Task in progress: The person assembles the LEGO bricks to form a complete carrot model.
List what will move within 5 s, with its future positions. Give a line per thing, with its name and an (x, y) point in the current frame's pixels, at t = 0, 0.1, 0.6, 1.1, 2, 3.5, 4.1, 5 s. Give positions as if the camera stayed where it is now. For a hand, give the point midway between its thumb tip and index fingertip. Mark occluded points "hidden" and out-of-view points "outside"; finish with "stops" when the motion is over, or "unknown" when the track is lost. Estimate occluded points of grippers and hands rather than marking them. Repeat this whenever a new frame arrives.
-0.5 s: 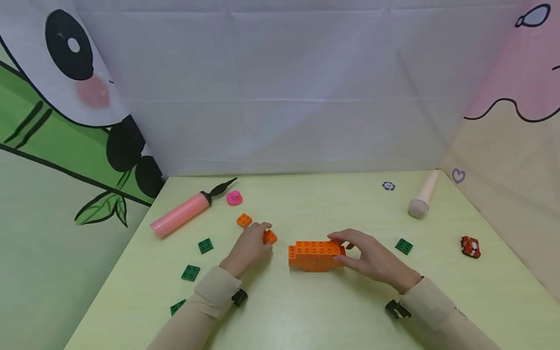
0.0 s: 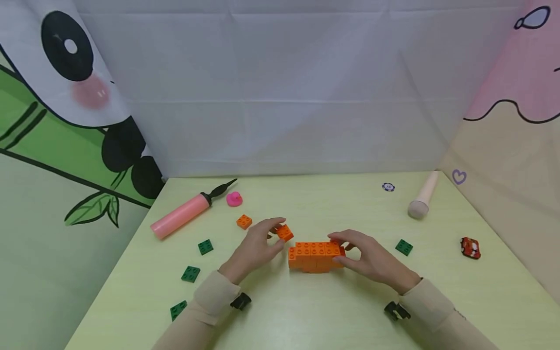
small orange LEGO brick: (284, 232) (292, 232) (323, 240) stops
small orange LEGO brick: (244, 222) (244, 222) (244, 222) (244, 222) (244, 222) (245, 220) (300, 234) (308, 241)
left hand: (278, 230) (286, 230) (316, 238) (319, 242) (321, 241) (242, 219) (297, 235) (303, 237)

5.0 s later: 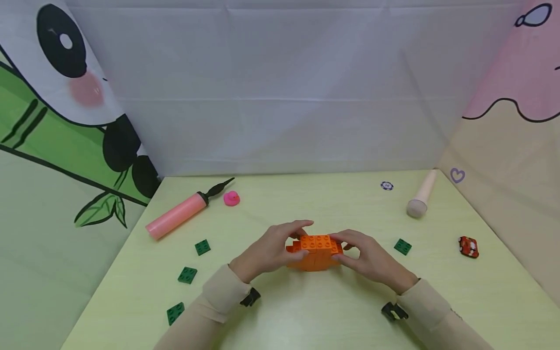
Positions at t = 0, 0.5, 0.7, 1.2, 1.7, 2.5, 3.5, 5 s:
green LEGO brick: (175, 313) (175, 313) (175, 313) (176, 312) (177, 312) (240, 263) (301, 239) (302, 240)
left hand: (302, 238) (299, 237) (280, 238) (209, 273) (187, 308) (246, 260) (304, 237) (211, 254)

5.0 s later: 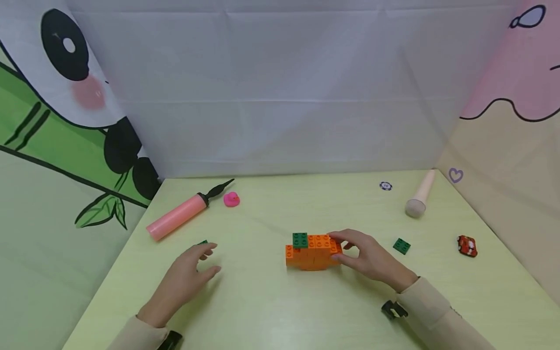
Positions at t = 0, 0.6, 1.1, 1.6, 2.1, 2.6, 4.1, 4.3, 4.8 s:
green LEGO brick: hidden (188, 274) (209, 260) (286, 227) (314, 235) stops
left hand: (211, 254) (189, 267) (209, 253) (283, 225) (311, 233) (311, 235) (296, 235) stops
right hand: (321, 246) (321, 246) (321, 246) (321, 246) (321, 245) (321, 246) (358, 249) (386, 269) (403, 282)

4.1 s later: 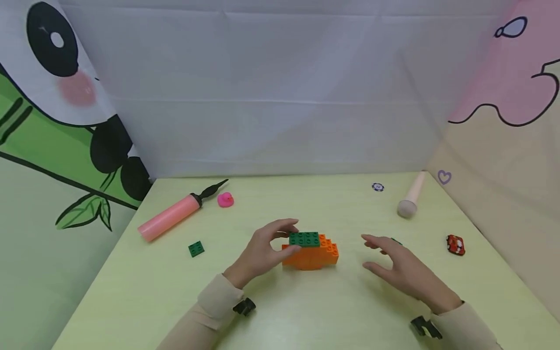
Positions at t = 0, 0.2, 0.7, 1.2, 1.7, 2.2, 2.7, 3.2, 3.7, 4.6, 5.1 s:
green LEGO brick: hidden (414, 286) (416, 287) (348, 239) (326, 237) stops
green LEGO brick: (396, 240) (396, 240) (396, 240) (396, 240) (396, 240) (396, 240) (396, 240) (396, 240) (394, 243) (336, 232) (333, 234)
right hand: (353, 249) (380, 269) (397, 282) (338, 241) (316, 237) (315, 239) (328, 233) (378, 236) (380, 243) (329, 235) (323, 238)

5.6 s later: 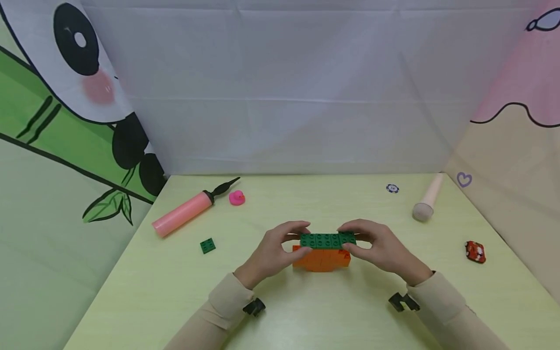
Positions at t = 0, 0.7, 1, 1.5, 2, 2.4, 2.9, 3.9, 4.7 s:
green LEGO brick: (207, 246) (207, 246) (207, 246) (205, 245) (223, 236) (280, 231) (300, 237) stops
left hand: (304, 237) (250, 233) (216, 240) (202, 244) (218, 234) (271, 230) (295, 237) (300, 237) (292, 242)
right hand: (333, 238) (332, 239) (331, 239) (332, 239) (332, 238) (332, 237) (331, 238) (331, 238) (334, 255)

